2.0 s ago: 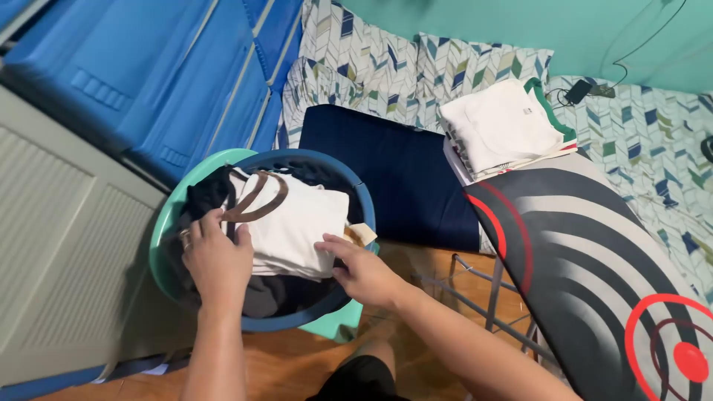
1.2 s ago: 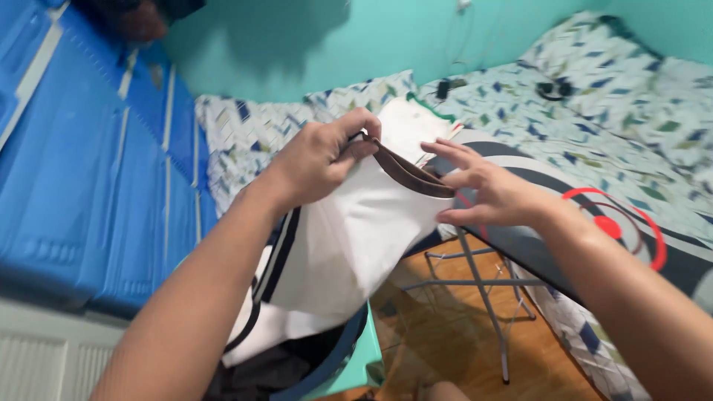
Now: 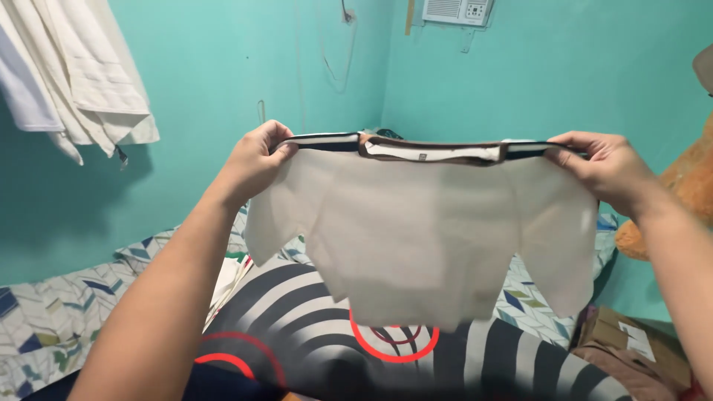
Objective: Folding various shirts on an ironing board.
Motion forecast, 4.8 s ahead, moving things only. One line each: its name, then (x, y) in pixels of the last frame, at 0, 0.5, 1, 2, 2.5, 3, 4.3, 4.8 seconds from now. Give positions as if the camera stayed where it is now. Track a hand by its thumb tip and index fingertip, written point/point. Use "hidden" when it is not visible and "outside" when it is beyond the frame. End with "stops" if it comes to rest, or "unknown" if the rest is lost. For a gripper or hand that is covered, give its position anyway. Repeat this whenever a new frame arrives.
white shirt with brown collar and striped shoulders: (421, 232) (410, 262) (375, 262) (395, 212) (382, 353) (381, 356) (382, 338) (382, 355)
left hand: (294, 144)/(289, 146) (437, 202)/(431, 180) (366, 158)/(373, 176) (298, 184)/(308, 179) outside (318, 282)/(311, 275) (303, 257)/(304, 263) (302, 358)/(294, 365)
right hand: (550, 153)/(541, 153) (422, 169)/(421, 167) (421, 260)/(396, 248) (519, 212)/(519, 210) outside (465, 299)/(461, 302) (458, 269)/(451, 275) (460, 381)/(462, 386)

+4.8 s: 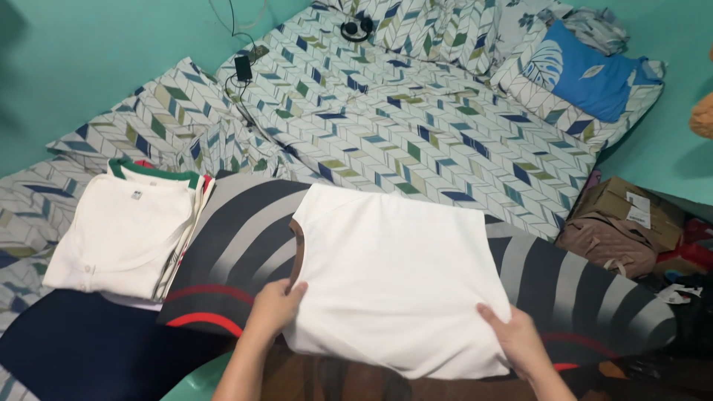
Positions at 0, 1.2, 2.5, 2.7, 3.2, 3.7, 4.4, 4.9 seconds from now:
left hand: (307, 287)/(298, 291) (346, 283)/(332, 248) (395, 260)/(374, 216) (393, 276)/(394, 267) (329, 261)/(331, 256) (400, 301)/(400, 287) (606, 375)/(605, 370) (594, 345)/(659, 345)
right hand: (481, 307)/(478, 306) (437, 313)/(458, 278) (399, 147)/(400, 133) (430, 149)/(422, 137) (512, 191)/(496, 177) (561, 226)/(528, 214) (655, 263)/(628, 248) outside

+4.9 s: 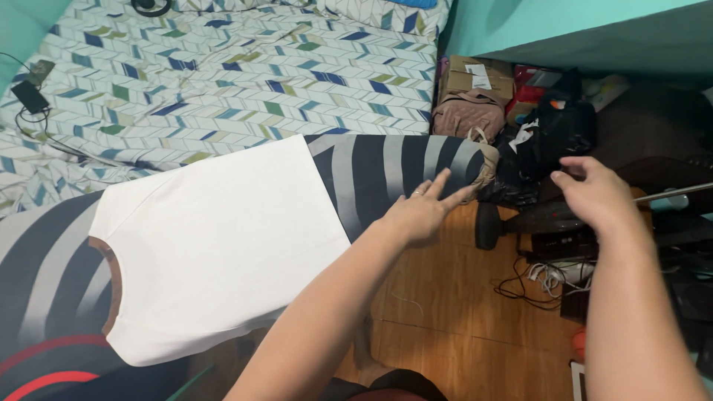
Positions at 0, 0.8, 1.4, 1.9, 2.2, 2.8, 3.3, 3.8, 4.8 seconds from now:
white shirt with brown collar and striped shoulders: (221, 247) (221, 247) (221, 247) (221, 247) (221, 247) (249, 258) (217, 260) (225, 231) (216, 241)
left hand: (425, 212)/(467, 185) (179, 243)/(161, 215) (127, 245)/(106, 218) (123, 249)/(100, 222) (124, 312)/(67, 298) (218, 398)/(221, 388) (106, 325)/(117, 322) (122, 311)/(106, 291) (121, 272)/(110, 266)
right hand: (554, 173)/(563, 158) (245, 255)/(242, 213) (262, 186)/(269, 151) (302, 252)/(318, 212) (373, 277)/(377, 257) (380, 299)/(379, 300) (339, 251)/(333, 247) (332, 237)/(336, 217) (216, 278)/(227, 261)

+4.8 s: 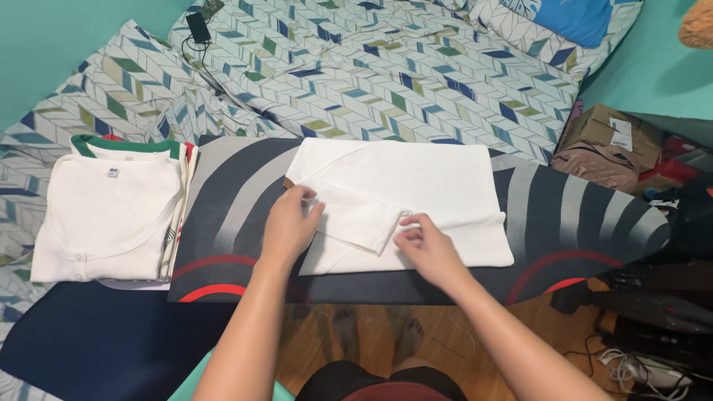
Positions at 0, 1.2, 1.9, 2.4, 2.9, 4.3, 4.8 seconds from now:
white shirt with brown collar and striped shoulders: (401, 206) (401, 200) (401, 200) (410, 210) (421, 190) (410, 201) (414, 201)
left hand: (322, 206)/(312, 197) (329, 241)/(320, 191) (364, 242)/(340, 208) (346, 193)/(340, 189) (323, 140)/(316, 133) (328, 207)/(330, 189) (360, 180)/(333, 155)
right hand: (398, 239)/(404, 227) (403, 226)/(398, 193) (441, 245)/(452, 211) (497, 136)/(500, 140) (480, 124)/(473, 117) (400, 199)/(396, 192) (485, 192)/(496, 163)

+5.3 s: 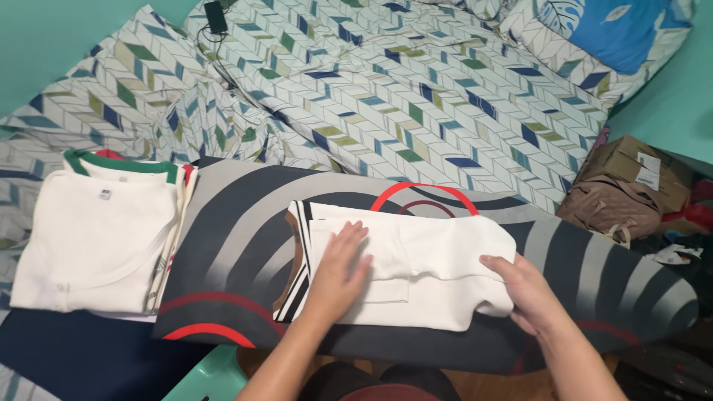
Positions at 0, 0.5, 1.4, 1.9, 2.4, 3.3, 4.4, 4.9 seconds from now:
white shirt with brown collar and striped shoulders: (401, 270) (339, 268) (344, 265) (341, 261) (391, 208) (402, 235) (378, 226) (89, 218)
left hand: (373, 262)/(362, 231) (314, 251)/(317, 233) (359, 253)/(350, 220) (307, 238)/(285, 210) (297, 238)/(303, 227) (402, 289)/(332, 248) (335, 232)/(325, 230) (32, 233)/(17, 237)
right hand: (484, 259)/(473, 251) (362, 253)/(359, 229) (372, 266)/(379, 226) (373, 265)/(389, 248) (387, 283)/(375, 250) (377, 279)/(344, 249) (406, 225)/(399, 225) (144, 232)/(145, 216)

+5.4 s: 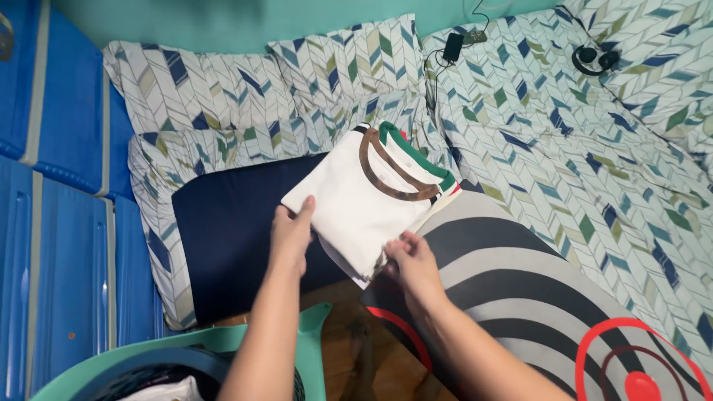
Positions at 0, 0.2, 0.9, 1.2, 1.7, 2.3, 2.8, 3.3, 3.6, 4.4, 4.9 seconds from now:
white shirt with brown collar and striped shoulders: (359, 203) (362, 202) (371, 203) (393, 218) stops
pale T-shirt with black trim and round logo: (165, 392) (165, 392) (165, 392) (165, 392) (165, 392) (214, 353) (345, 340) (590, 384) outside outside (642, 326)
left hand: (312, 198)/(305, 205) (325, 200)/(306, 202) (345, 201)/(308, 187) (345, 237)/(289, 224) outside outside unknown
right hand: (393, 243)/(398, 234) (373, 252)/(375, 265) (396, 248)/(417, 243) (359, 282)/(351, 239) outside outside outside outside unknown

